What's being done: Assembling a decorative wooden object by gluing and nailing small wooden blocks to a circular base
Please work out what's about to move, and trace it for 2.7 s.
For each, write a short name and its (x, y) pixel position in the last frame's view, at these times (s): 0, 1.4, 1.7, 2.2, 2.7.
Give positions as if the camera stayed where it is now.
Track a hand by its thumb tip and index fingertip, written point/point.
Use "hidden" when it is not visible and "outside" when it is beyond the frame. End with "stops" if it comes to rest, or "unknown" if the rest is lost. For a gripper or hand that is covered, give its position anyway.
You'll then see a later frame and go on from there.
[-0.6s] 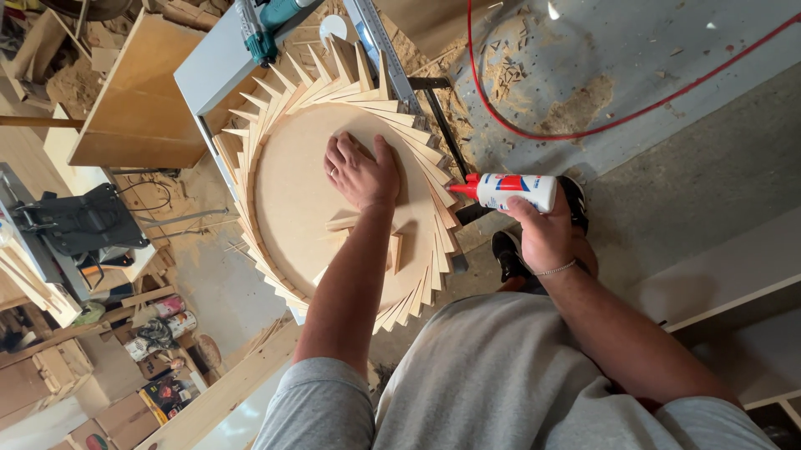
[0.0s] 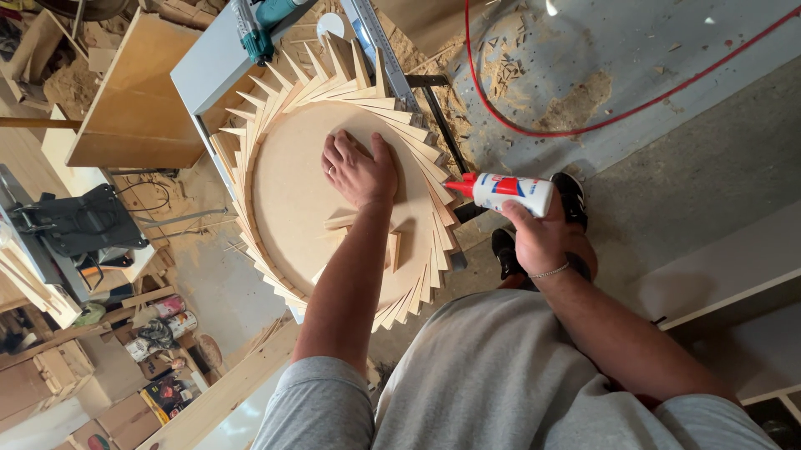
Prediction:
white glue bottle with red nozzle: (507, 194) (512, 210) (500, 233) (500, 235) (513, 215)
right hand: (505, 204)/(523, 183) (512, 220)/(529, 203) (481, 242)/(509, 217) (485, 242)/(514, 223) (516, 222)/(531, 203)

